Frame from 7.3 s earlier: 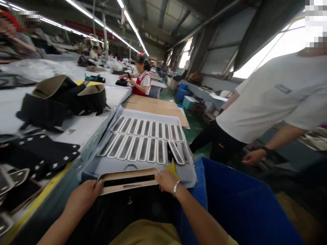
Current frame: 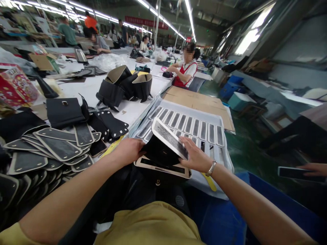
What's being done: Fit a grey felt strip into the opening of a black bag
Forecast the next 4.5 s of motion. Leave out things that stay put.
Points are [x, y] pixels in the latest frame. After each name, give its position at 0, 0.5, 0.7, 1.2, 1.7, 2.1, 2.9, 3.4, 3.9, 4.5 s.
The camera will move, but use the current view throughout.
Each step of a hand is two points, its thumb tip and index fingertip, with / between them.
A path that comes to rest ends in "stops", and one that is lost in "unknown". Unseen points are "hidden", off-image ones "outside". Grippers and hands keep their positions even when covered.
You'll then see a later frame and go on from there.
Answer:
black bag with beige lining: [159, 177] [161, 176] [160, 179] [159, 180] [156, 178] [153, 178] [150, 176] [153, 175] [154, 179] [157, 179]
grey felt strip with white border: [170, 139] [172, 146] [169, 153] [166, 154] [163, 157] [159, 160] [161, 166] [160, 161] [161, 162] [162, 163]
left hand: [144, 151]/[140, 152] [149, 158]/[146, 157] [151, 163]/[150, 159] [153, 160]/[150, 155] [146, 157]/[146, 153] [133, 156]/[137, 151] [136, 160]/[139, 154] [138, 156]/[140, 156] [134, 167]/[141, 168] [145, 168]/[145, 165]
right hand: [181, 159]/[179, 136] [182, 164]/[181, 144] [182, 166]/[183, 145] [180, 165]/[180, 147] [178, 165]/[175, 150] [175, 170]/[170, 153] [178, 177]/[168, 159] [175, 171]/[168, 157] [174, 176]/[169, 156] [171, 167]/[169, 155]

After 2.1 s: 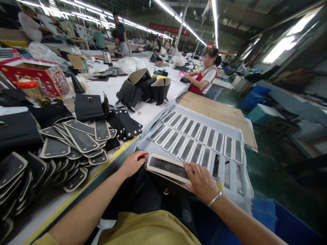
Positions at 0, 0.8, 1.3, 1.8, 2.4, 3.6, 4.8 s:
grey felt strip with white border: [171, 169] [172, 176] [172, 169] [173, 171] [174, 172] stops
left hand: [146, 159]/[149, 155] [148, 165]/[151, 159] [150, 161]/[152, 160] [145, 171]/[152, 173] [156, 175]/[156, 172] [153, 185]/[156, 176] unknown
right hand: [187, 183]/[184, 163] [190, 191]/[181, 170] [187, 184]/[180, 167] [186, 189]/[181, 166] [183, 179]/[181, 165] [184, 182]/[183, 171] [182, 181]/[180, 170]

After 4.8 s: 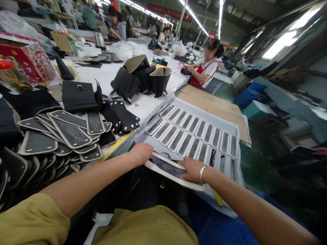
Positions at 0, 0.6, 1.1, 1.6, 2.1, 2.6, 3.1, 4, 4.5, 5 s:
black bag with beige lining: [165, 184] [164, 187] [165, 185] [164, 185] [164, 185] [164, 185] [164, 188] [169, 194] [171, 193] [166, 186]
grey felt strip with white border: [173, 171] [174, 172] [177, 171] [176, 170] [176, 169] [177, 169] [176, 173] [177, 173] [184, 174] [177, 172]
right hand: [182, 178]/[179, 166] [183, 175]/[175, 170] [155, 164]/[150, 161] [151, 164]/[150, 166] [156, 166]/[149, 163] [153, 159]/[152, 162] [151, 164]/[150, 166] [144, 187]/[150, 163] [146, 191]/[151, 165] [196, 174]/[200, 175]

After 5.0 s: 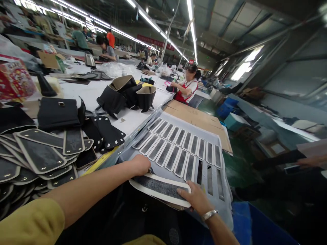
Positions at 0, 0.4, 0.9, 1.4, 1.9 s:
black bag with beige lining: [149, 207] [147, 205] [146, 205] [150, 213] [152, 214]
grey felt strip with white border: [161, 189] [160, 191] [155, 186] [156, 189] [157, 189]
right hand: [179, 188]/[183, 189] [176, 194]/[178, 194] [174, 187]/[177, 188] [175, 191]/[179, 193] [183, 193]/[180, 193]

